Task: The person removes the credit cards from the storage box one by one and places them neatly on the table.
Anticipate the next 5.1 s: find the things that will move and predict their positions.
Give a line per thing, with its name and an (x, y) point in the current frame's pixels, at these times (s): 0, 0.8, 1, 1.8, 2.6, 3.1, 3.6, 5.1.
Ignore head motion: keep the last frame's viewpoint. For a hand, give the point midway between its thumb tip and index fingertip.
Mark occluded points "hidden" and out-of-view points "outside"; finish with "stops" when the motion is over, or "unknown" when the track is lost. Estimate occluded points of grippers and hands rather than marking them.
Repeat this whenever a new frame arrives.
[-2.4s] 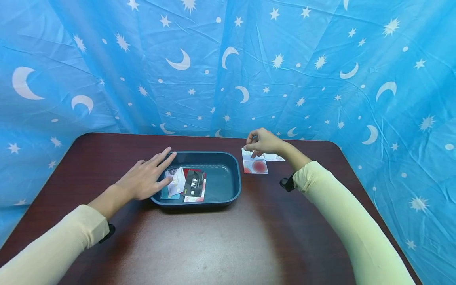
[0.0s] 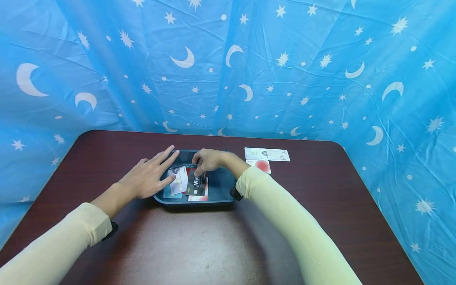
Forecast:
black card with white VIP lettering: (197, 183) (192, 188) (192, 187) (190, 188) (218, 163) (247, 148) (272, 149) (284, 166)
right hand: (188, 170) (185, 173) (186, 174) (190, 175) (224, 154) (255, 141) (279, 146) (291, 165)

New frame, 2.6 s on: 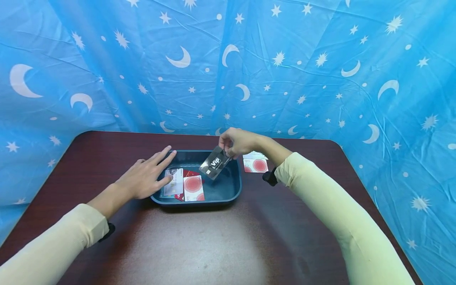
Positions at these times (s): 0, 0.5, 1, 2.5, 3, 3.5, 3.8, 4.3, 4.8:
black card with white VIP lettering: (214, 163) (244, 147) (268, 148) (281, 165) stops
right hand: (221, 153) (252, 140) (275, 145) (288, 164) (287, 166) (287, 165) (286, 165) (284, 166) (282, 158)

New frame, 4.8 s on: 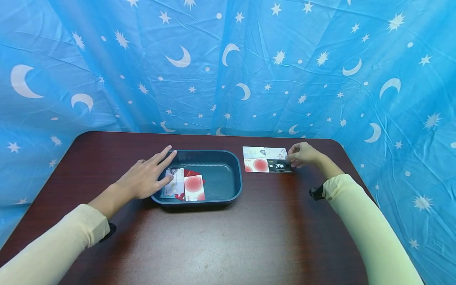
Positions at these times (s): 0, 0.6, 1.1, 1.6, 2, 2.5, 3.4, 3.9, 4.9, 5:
right hand: (283, 158) (247, 149) (209, 150) (188, 164) (188, 171) (185, 174) (184, 178) (184, 177) (188, 176) (190, 175)

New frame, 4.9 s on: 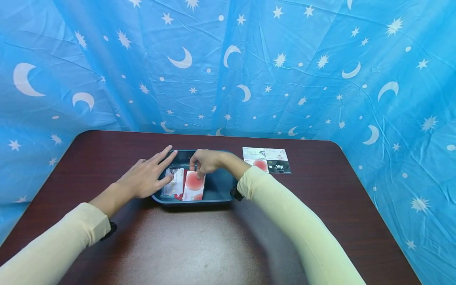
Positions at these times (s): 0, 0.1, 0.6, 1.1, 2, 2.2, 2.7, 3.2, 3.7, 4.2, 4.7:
white card with red circle: (194, 186) (194, 185) (200, 172) (220, 157) (255, 156) (259, 161) (262, 174) (261, 178) stops
right hand: (189, 176) (191, 175) (198, 162) (221, 147) (259, 150) (263, 154) (267, 168) (266, 174) stops

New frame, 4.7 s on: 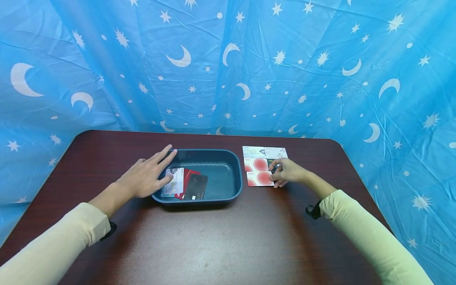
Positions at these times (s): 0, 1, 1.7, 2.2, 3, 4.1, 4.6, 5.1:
right hand: (264, 176) (263, 174) (241, 145) (213, 153) (194, 167) (185, 175) (188, 174) (189, 175)

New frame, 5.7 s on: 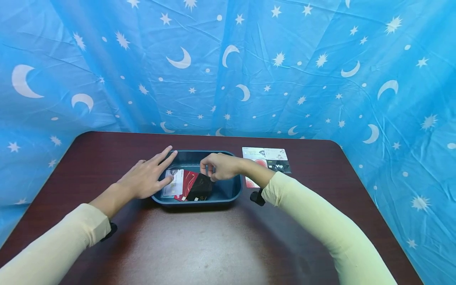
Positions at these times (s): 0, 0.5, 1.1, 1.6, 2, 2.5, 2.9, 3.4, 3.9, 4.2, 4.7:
plain black chip card: (200, 188) (212, 181) (238, 163) (274, 159) (285, 167) (286, 175) (286, 179) stops
right hand: (203, 178) (218, 173) (247, 157) (281, 154) (293, 163) (294, 173) (294, 177) (291, 177) stops

